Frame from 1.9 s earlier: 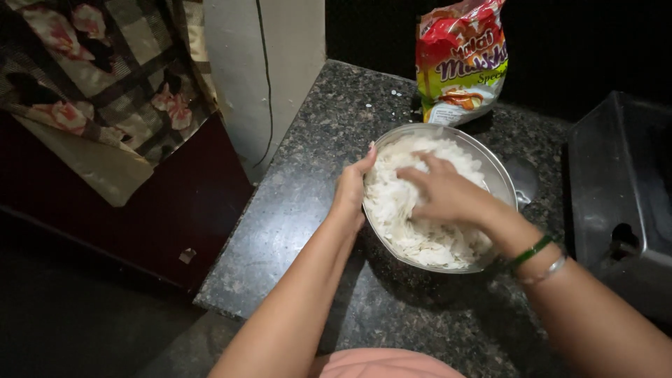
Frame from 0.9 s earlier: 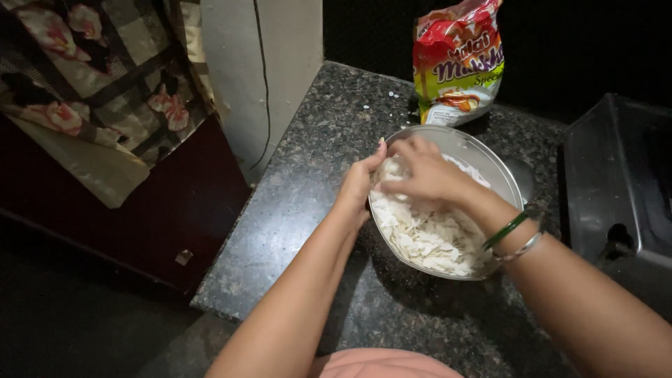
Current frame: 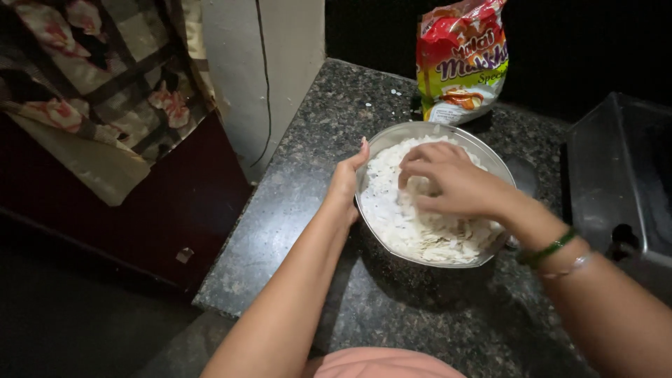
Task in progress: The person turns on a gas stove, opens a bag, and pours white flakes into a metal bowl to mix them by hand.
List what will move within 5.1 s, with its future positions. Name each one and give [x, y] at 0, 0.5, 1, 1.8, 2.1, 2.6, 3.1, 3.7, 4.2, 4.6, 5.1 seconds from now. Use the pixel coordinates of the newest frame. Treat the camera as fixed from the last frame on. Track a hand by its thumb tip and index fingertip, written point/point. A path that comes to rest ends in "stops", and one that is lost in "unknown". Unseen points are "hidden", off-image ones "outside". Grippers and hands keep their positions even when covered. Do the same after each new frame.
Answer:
left hand: [365, 141]/[391, 154] [364, 140]/[389, 151] [362, 140]/[387, 150] [374, 144]/[390, 154] [367, 145]/[390, 155] [371, 144]/[395, 154] [381, 143]/[403, 154] [357, 132]/[383, 145] [368, 144]/[389, 153] stops
right hand: [420, 209]/[405, 191] [424, 204]/[416, 168] [441, 216]/[450, 147] [400, 228]/[391, 161] [425, 236]/[403, 187] [425, 220]/[400, 188] [412, 164]/[427, 137] [417, 241]/[390, 188] [421, 185]/[413, 149] [436, 179]/[433, 154] [438, 234]/[426, 163]

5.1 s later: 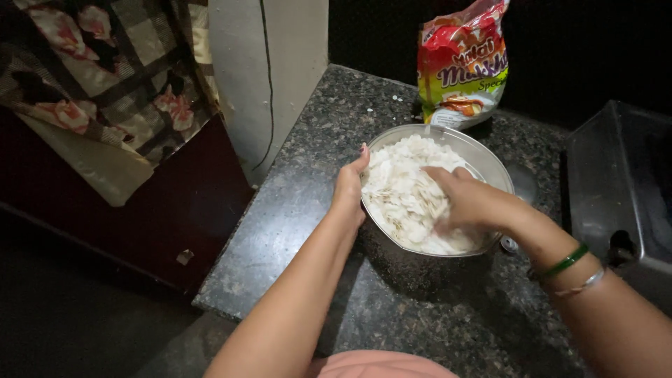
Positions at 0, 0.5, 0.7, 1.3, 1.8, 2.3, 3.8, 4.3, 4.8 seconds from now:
left hand: [365, 146]/[389, 156] [375, 143]/[396, 157] [373, 145]/[395, 154] [366, 146]/[392, 156] [370, 143]/[391, 152] [379, 144]/[396, 157] [358, 140]/[382, 148] stops
right hand: [440, 237]/[428, 166] [410, 248]/[376, 199] [418, 231]/[396, 202] [411, 232]/[401, 182] [426, 222]/[400, 185] [425, 172]/[431, 141] [457, 240]/[437, 166] [423, 206]/[407, 156] [424, 201]/[404, 165]

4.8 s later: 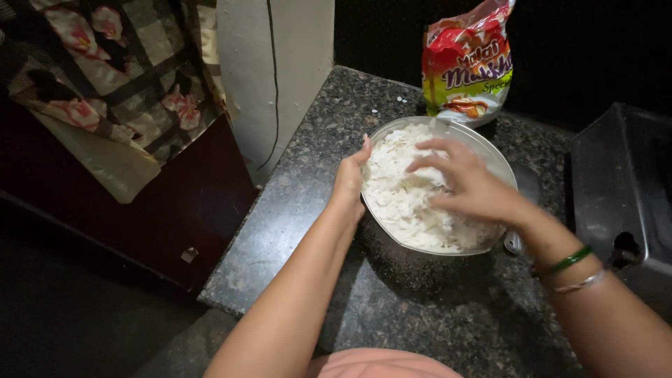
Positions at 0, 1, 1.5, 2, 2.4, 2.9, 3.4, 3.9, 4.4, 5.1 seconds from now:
metal sieve bowl of white flakes: [439, 186] [444, 186] [443, 183] [440, 177] [437, 199] [445, 217] [444, 174] [446, 188] [445, 201] [445, 180]
left hand: [368, 140]/[390, 147] [332, 133]/[356, 144] [334, 133]/[361, 144] [332, 137]/[361, 147] [332, 139]/[361, 149] [388, 148]/[404, 162] [354, 139]/[369, 140] [334, 137]/[355, 142] [375, 139]/[404, 157] [341, 121]/[360, 127]
right hand: [430, 202]/[410, 166] [497, 158]/[481, 164] [496, 161]/[481, 166] [494, 163]/[479, 166] [485, 166]/[467, 169] [479, 165]/[470, 179] [504, 172]/[489, 173] [498, 172]/[482, 178] [495, 172]/[479, 182] [503, 162]/[482, 168]

